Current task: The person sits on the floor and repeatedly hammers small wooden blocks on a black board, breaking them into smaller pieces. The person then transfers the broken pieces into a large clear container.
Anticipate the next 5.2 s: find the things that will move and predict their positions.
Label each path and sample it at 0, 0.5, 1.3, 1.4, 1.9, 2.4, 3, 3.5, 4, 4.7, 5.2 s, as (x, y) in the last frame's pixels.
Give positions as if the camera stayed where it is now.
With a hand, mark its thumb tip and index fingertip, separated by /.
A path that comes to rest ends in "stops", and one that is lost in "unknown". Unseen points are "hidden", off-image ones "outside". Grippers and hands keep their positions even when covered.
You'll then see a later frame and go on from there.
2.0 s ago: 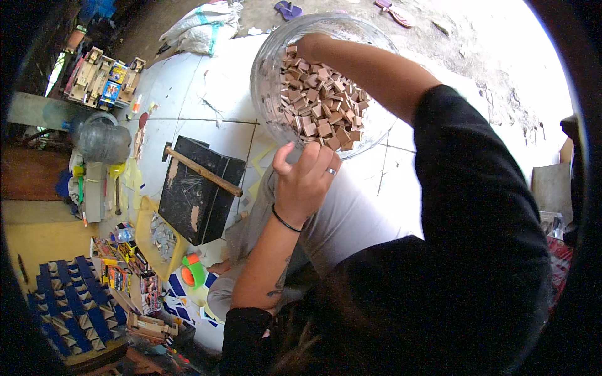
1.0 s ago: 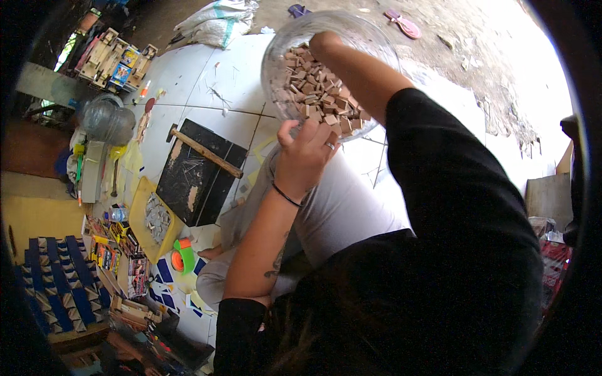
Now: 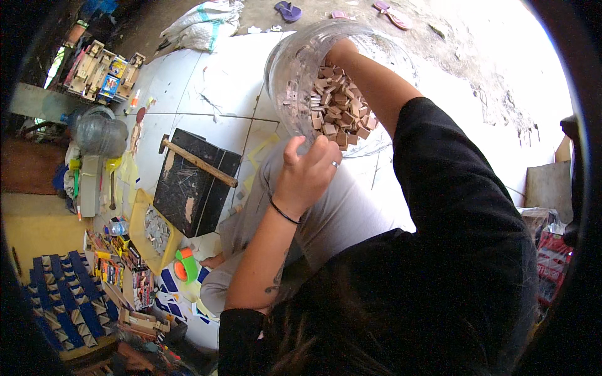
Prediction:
left hand: (330, 161)/(331, 159) (332, 158)/(330, 156) (333, 160)/(331, 157) (333, 160)/(331, 156) (332, 160)/(329, 156) (332, 159)/(330, 155) (333, 158)/(332, 151) (330, 160)/(327, 152) (331, 159)/(325, 152) (330, 162)/(328, 155) (329, 158)/(323, 148)
right hand: (324, 55)/(323, 49) (312, 61)/(319, 52) (311, 61)/(320, 51) (311, 60)/(320, 51) (312, 66)/(323, 57) (311, 72)/(324, 66) (310, 67)/(320, 67) (318, 51)/(316, 51) (302, 66)/(302, 62) (312, 44)/(312, 44) (316, 32)/(316, 42)

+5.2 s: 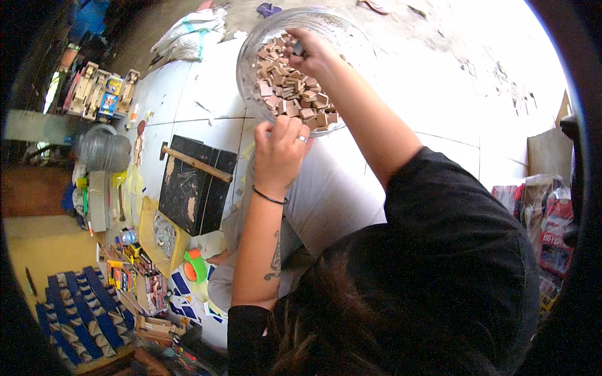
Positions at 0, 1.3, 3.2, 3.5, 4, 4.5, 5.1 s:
large clear plastic container of wooden pieces: (305, 70) (289, 63) (300, 75) (299, 74) (294, 71) (307, 77) (305, 75)
handful of small gray wooden squares: (297, 49) (179, 208) stops
left hand: (311, 142)/(303, 133) (334, 111)/(337, 97) (306, 145)/(297, 134) (307, 146)/(298, 134) (307, 136)/(297, 123) (305, 133)/(305, 130) (306, 134)/(305, 131)
right hand: (287, 28)/(288, 36) (152, 199)/(166, 187) (316, 91)/(305, 94) (358, 93)/(348, 86) (323, 65)/(318, 57) (361, 77)/(354, 68) (321, 82)/(330, 75)

